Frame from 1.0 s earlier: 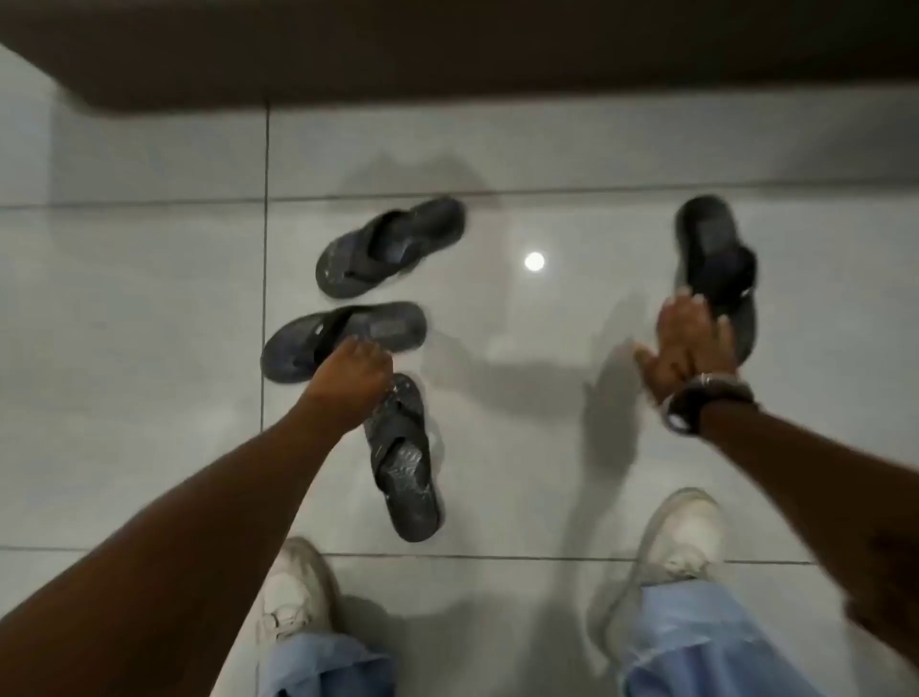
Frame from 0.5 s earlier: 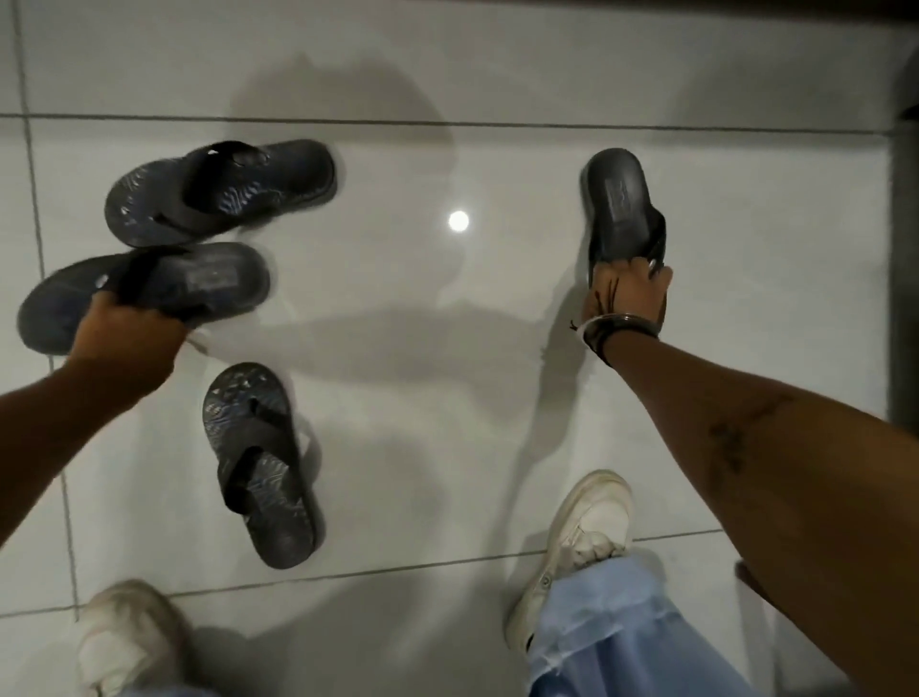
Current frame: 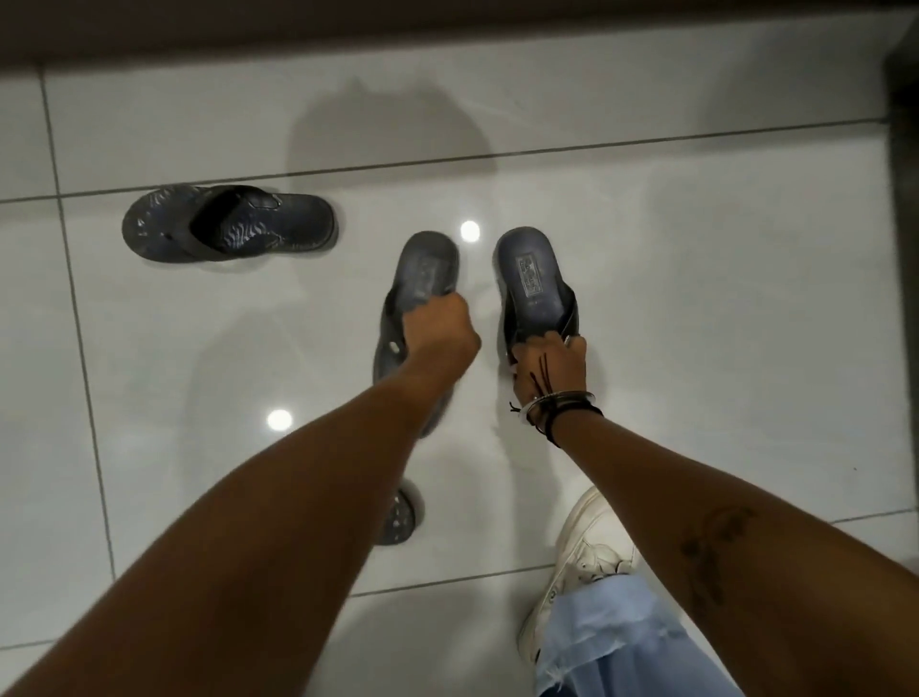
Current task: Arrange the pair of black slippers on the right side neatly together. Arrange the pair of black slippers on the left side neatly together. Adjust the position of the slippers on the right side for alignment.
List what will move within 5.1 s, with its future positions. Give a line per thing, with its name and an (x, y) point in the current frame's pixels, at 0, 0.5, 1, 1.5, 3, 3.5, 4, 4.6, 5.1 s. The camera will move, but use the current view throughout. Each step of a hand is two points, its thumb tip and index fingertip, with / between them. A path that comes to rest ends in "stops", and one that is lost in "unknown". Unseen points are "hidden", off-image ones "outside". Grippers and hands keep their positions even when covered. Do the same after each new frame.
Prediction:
black slipper with heel label: (415, 328) (466, 325) (453, 334) stops
black patterned flip-flop: (228, 223) (228, 223) (228, 223) (225, 227) hidden (227, 408) (253, 412) (92, 324) (105, 307)
black patterned flip-flop: (396, 517) (396, 517) (396, 517) (403, 471) (260, 356) (251, 388) (254, 392) (90, 310) (90, 302)
left hand: (461, 335)/(452, 324) (469, 340)/(479, 350) (279, 497)/(248, 519) (321, 512)/(323, 508) (141, 427)/(151, 410) (179, 435)/(179, 443) (216, 434)/(210, 430) (44, 329)/(38, 329) (54, 301)/(31, 312)
right hand: (529, 372)/(525, 367) (525, 362)/(519, 354) (327, 307)/(334, 253) (205, 274)/(220, 246) unknown

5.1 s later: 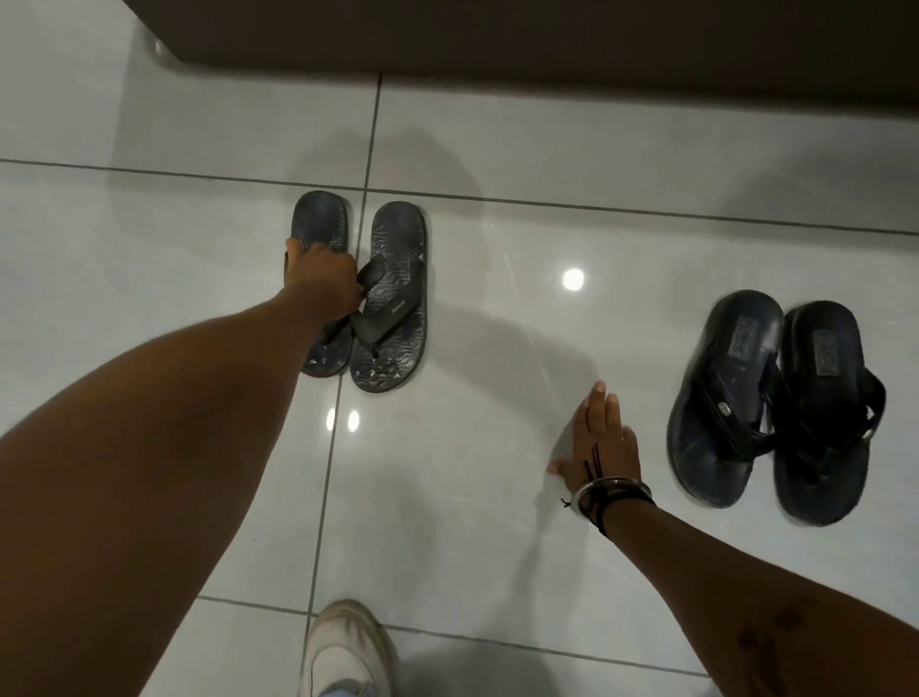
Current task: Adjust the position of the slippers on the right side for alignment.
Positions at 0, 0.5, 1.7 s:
black slipper with heel label: (826, 412) (826, 412) (869, 333)
black slipper with heel label: (725, 398) (725, 398) (768, 323)
left hand: (358, 282)/(338, 288) (361, 279)/(337, 289) (631, 371)/(597, 336)
right hand: (550, 460)/(588, 396) (551, 463)/(590, 398) (829, 332)/(827, 333)

